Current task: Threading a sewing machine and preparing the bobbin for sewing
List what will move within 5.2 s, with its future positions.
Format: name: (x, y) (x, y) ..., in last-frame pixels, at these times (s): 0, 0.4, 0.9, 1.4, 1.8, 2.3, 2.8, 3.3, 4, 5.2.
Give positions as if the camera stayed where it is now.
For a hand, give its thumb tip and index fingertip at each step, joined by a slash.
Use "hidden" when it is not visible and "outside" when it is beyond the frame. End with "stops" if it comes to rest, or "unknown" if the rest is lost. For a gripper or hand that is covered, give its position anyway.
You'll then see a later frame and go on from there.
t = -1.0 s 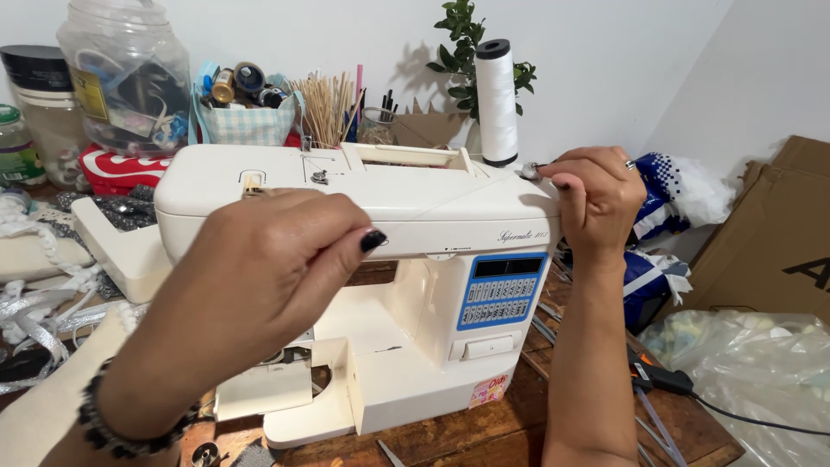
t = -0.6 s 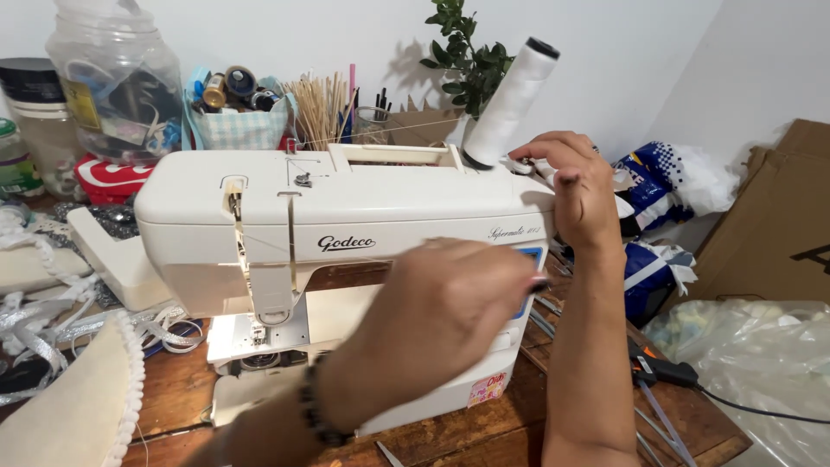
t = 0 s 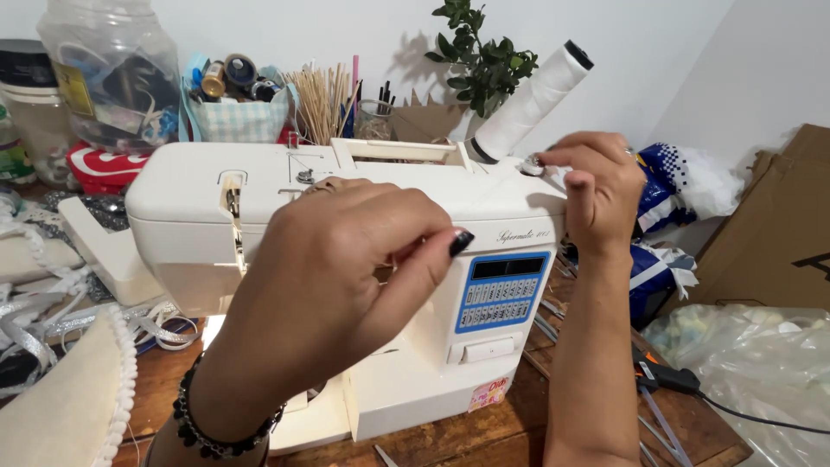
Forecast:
metal scissors: hidden hidden hidden (573, 324) (573, 324) (573, 324) (573, 324) (573, 324) (558, 302) (575, 269)
white thread spool with black ends: (532, 102) (529, 105) (528, 101) (512, 96) stops
strand of white thread: (490, 198) (478, 195) (480, 200) (469, 189) (463, 178) (466, 182) (562, 171) hidden hidden hidden
left hand: (451, 239)/(433, 259) (429, 226)/(411, 256) (429, 236)/(394, 258) (398, 216)/(384, 236) (374, 188)/(366, 193) (376, 189)/(360, 197) (530, 189)/(533, 176) (581, 194)/(562, 201) (562, 177)/(552, 173) (533, 177)/(537, 178)
right hand: (577, 175)/(538, 163) (580, 173)/(537, 161) (567, 146)/(547, 146) (584, 164)/(574, 163) (563, 166)/(553, 164) (590, 174)/(581, 183) (610, 179)/(600, 194) (597, 301)/(584, 292) (584, 320)/(579, 311) (598, 308)/(600, 286)

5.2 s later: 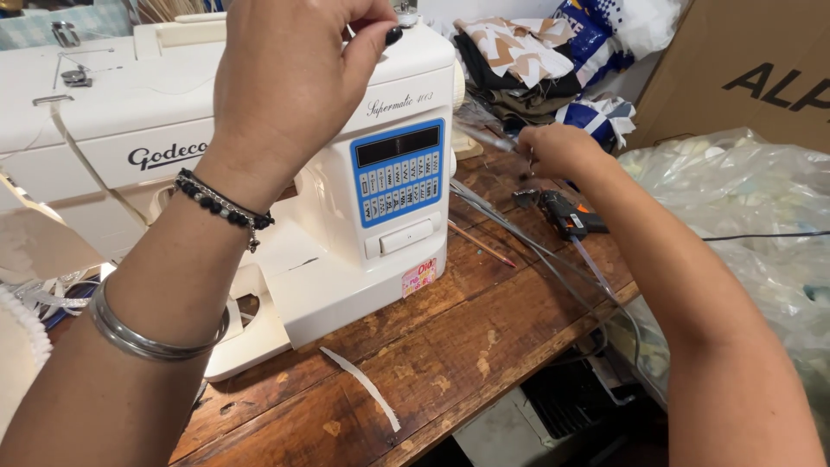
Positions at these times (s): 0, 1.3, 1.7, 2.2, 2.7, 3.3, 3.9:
metal scissors: (501, 140) (499, 35) (484, 23) outside (493, 156) hidden hidden
left hand: (379, 26)/(386, 27) (386, 1)/(391, 1) outside/(385, 3) (438, 118)/(454, 121) (308, 115)/(260, 122) (259, 96)/(220, 27) (209, 78)/(199, 86)
right hand: (526, 175)/(527, 153) (528, 80)/(554, 40) (522, 50)/(550, 21) (554, 79)/(591, 62) (517, 170)/(515, 168) outside outside/(399, 13)

